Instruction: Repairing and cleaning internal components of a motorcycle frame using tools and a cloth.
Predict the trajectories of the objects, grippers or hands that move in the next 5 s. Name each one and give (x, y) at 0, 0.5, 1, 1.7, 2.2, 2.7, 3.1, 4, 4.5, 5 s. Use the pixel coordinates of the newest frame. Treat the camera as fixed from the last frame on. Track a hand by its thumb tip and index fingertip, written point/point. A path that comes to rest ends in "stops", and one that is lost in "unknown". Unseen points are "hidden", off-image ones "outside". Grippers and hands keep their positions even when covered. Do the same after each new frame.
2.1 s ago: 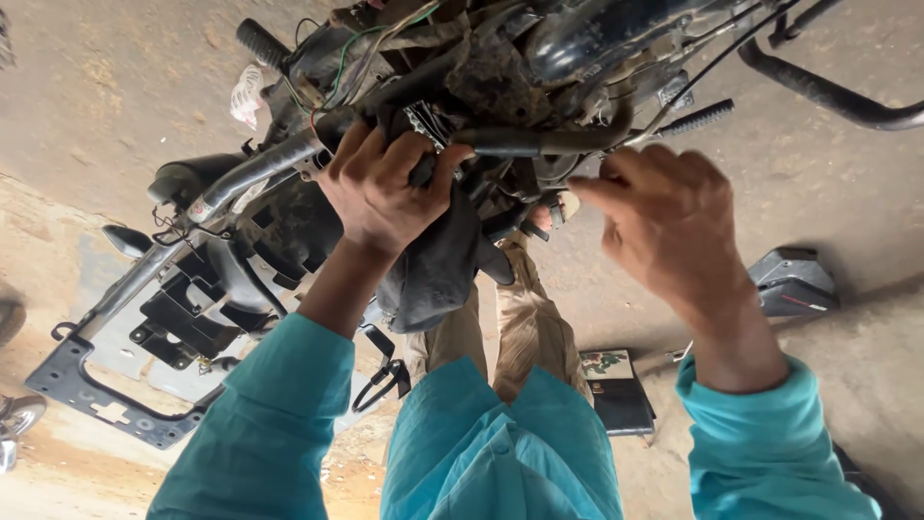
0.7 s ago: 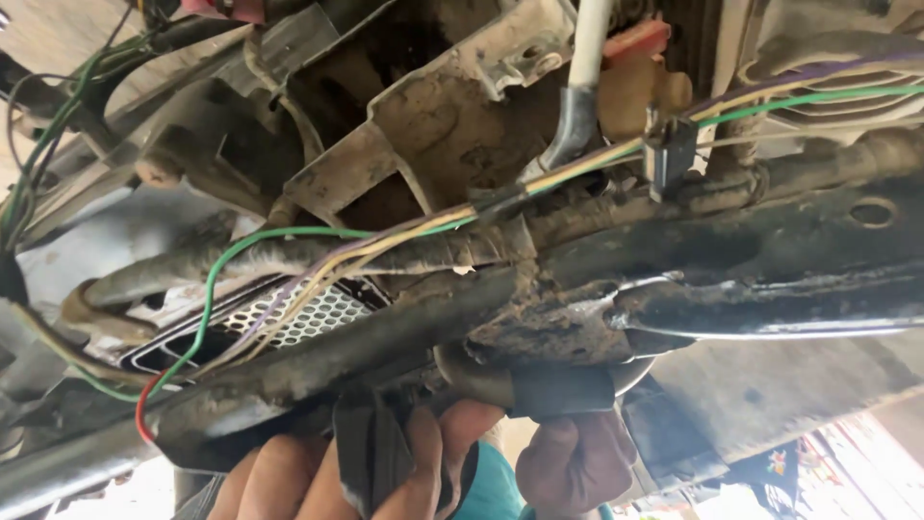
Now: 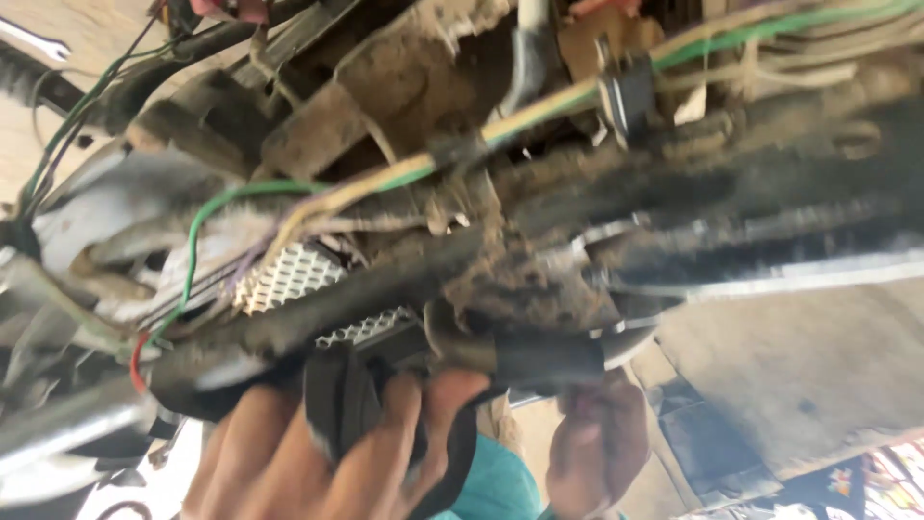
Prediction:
black cloth: (354, 412) outside (552, 435) (709, 404) (692, 497) (722, 211) (619, 314) (786, 78) outside outside
red-handled screwdriver: hidden hidden (589, 427) (572, 416) (871, 449) (476, 188) (680, 53) (589, 91) (656, 144) (744, 214)
left hand: (456, 376)/(390, 382) outside outside/(577, 463) (530, 418)/(510, 389) outside/(554, 446) outside/(516, 441) outside outside/(445, 510) unknown
right hand: (576, 414)/(591, 380) (521, 502)/(518, 503) (572, 439)/(578, 446) (543, 452)/(566, 392) (760, 468)/(745, 458) (719, 114)/(676, 82) (821, 109)/(839, 90) (662, 120)/outside unknown

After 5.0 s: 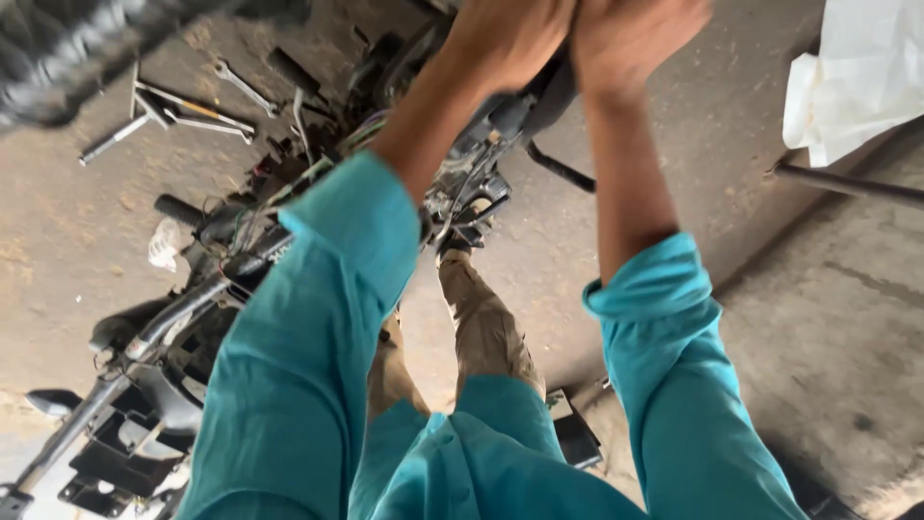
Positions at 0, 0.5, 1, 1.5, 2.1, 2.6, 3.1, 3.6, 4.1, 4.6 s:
black cloth: (553, 79) (495, 167) (446, 191) (379, 456) (313, 492) outside (380, 478) (457, 447) (472, 429) (470, 435)
red-handled screwdriver: (413, 151) (423, 157) (382, 209) (335, 391) (332, 512) (368, 463) (401, 417) (477, 383) (483, 362) (488, 372)
left hand: (542, 33)/(544, 9) (416, 166)/(416, 143) (383, 223)/(372, 192) (373, 472)/(375, 443) (300, 494)/(293, 475) (355, 500)/(397, 481) (349, 498)/(349, 456) (298, 294)/(274, 293) (270, 295)/(274, 311) (274, 278)/(275, 299)
right hand: outside (429, 155)/(452, 138) (396, 214)/(403, 195) (355, 436)/(348, 404) (350, 511)/(347, 505) outside/(335, 491) (393, 456)/(394, 413) (462, 416)/(463, 386) (473, 397)/(475, 365) (472, 403)/(473, 370)

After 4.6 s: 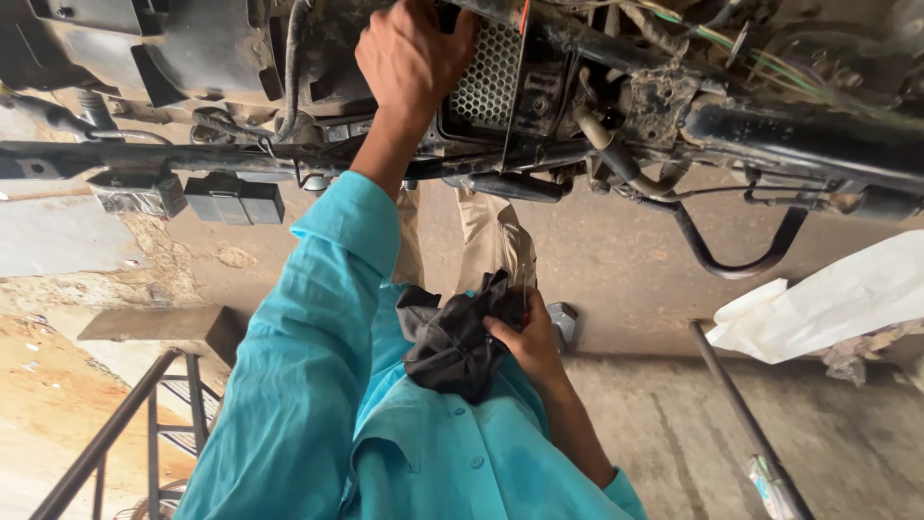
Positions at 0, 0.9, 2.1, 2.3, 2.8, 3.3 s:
black cloth: (456, 339) (455, 333) (455, 333) (454, 333) (456, 330) (497, 313)
red-handled screwdriver: (525, 308) (525, 310) (523, 315) (524, 314) (526, 314) (572, 302)
left hand: (469, 5)/(431, 22) (483, 37)/(513, 11) (530, 50)/(553, 44) (494, 56)/(502, 47) unknown
right hand: (488, 318)/(506, 291) (486, 318)/(505, 294) (484, 320)/(503, 299) (484, 319)/(503, 297) (488, 320)/(506, 296) (540, 314)/(539, 288)

